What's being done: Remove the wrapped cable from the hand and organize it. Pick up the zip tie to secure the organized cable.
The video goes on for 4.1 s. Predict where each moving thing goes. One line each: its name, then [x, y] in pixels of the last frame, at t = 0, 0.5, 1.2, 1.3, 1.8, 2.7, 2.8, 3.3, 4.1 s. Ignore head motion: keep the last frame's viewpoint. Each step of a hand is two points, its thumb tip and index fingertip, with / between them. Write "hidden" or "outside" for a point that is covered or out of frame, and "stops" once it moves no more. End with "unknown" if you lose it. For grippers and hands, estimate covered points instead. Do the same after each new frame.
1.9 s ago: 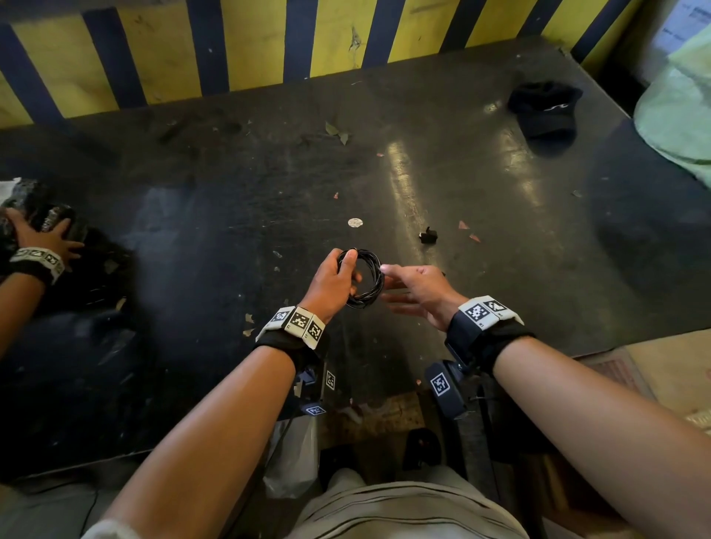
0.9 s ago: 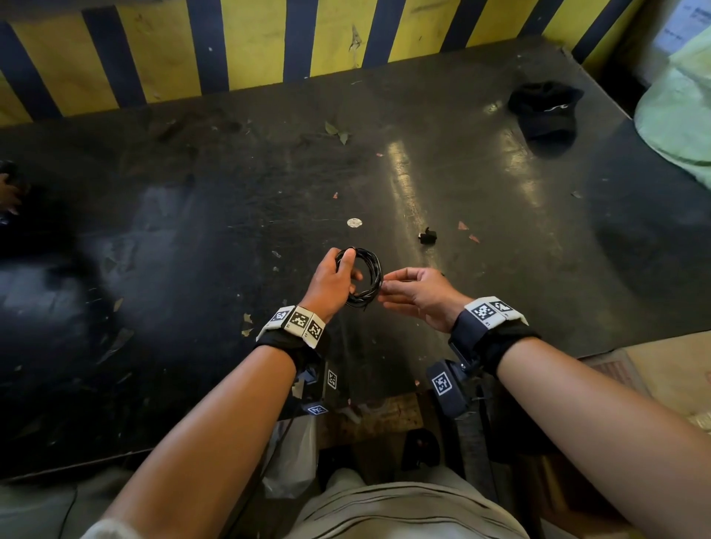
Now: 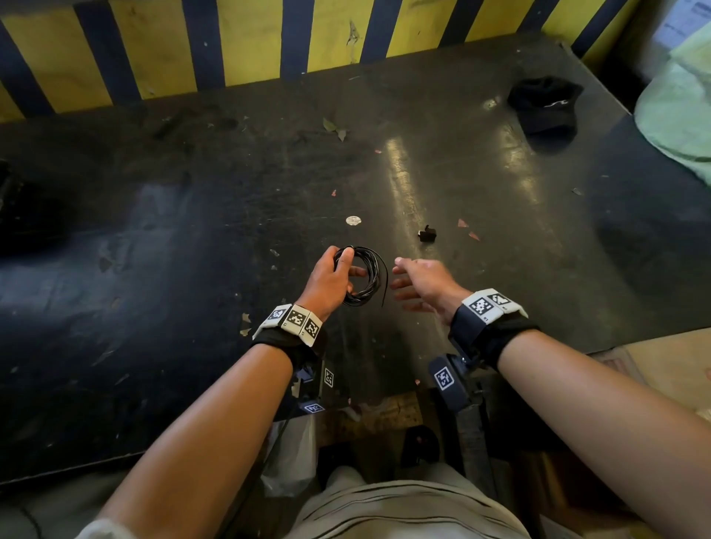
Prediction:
coiled black cable: [360, 275] [379, 270] [391, 275] [389, 278] [372, 292] [346, 303] [346, 305] [340, 312] [349, 307]
black cable tie strap: [438, 274] [438, 274] [434, 284] [432, 285] [412, 291] [386, 293] [385, 294] [373, 300] [368, 297]
left hand: [349, 248]/[356, 256] [372, 245]/[378, 254] [385, 253]/[388, 263] [383, 255]/[387, 264] [365, 269]/[369, 279] [348, 279]/[351, 289] [349, 282]/[352, 291] [342, 289]/[348, 297] [350, 283]/[355, 291]
right hand: [397, 258]/[392, 274] [456, 290]/[447, 280] [433, 286]/[431, 282] [432, 286]/[431, 284] [412, 297]/[409, 291] [388, 287]/[382, 289] [383, 289]/[377, 290] [366, 296]/[360, 299] [368, 284]/[356, 279]

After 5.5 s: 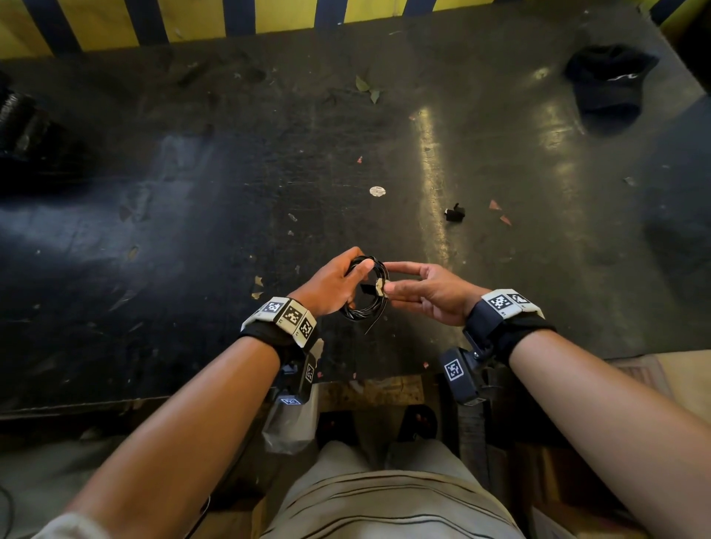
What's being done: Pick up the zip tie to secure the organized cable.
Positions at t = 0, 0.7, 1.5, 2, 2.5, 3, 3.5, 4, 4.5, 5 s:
coiled black cable: [364, 289] [374, 286] [415, 275] [499, 252] [530, 250] [509, 239] [496, 253] [480, 252] [473, 260] [480, 270]
black cable tie strap: [377, 288] [386, 286] [426, 275] [513, 254] [544, 250] [520, 242] [509, 254] [494, 252] [486, 262] [495, 270]
black cable tie strap: [454, 213] [454, 213] [454, 213] [454, 213] [465, 216] [476, 219] [460, 234] [445, 238] [447, 254] [448, 262]
left hand: [370, 263]/[367, 270] [378, 260]/[376, 270] [415, 254]/[409, 257] [472, 222]/[463, 228] [455, 217]/[463, 209] [472, 221]/[468, 218] [471, 239]/[463, 236] [447, 242]/[439, 241] [449, 257]/[439, 255] [449, 269]/[448, 267]
right hand: [390, 289]/[380, 266] [384, 288]/[381, 280] [426, 276]/[425, 262] [509, 253]/[508, 238] [538, 249]/[542, 237] [522, 243]/[523, 229] [506, 254]/[509, 238] [494, 252]/[494, 236] [487, 259]/[488, 243] [497, 269]/[496, 252]

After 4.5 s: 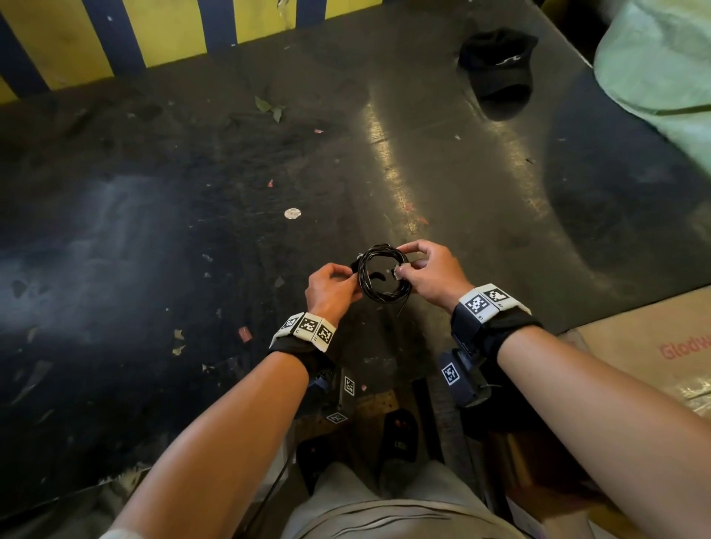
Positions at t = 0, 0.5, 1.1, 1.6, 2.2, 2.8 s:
coiled black cable: [383, 273] [393, 281] [399, 280] [402, 287] [395, 291] [388, 296]
black cable tie strap: [397, 272] [408, 279] [415, 278] [419, 284] [411, 288] [404, 291]
black cable tie strap: [361, 270] [362, 279] [377, 276] [385, 283] [380, 287] [378, 294]
left hand: [363, 273]/[354, 272] [363, 287]/[365, 283] [368, 277]/[374, 283] [380, 289]/[379, 283] [369, 287]/[363, 283] [371, 297]/[374, 292]
right hand: [396, 270]/[395, 253] [409, 277]/[405, 261] [414, 276]/[412, 260] [416, 283]/[414, 266] [410, 286]/[406, 268] [400, 290]/[397, 272]

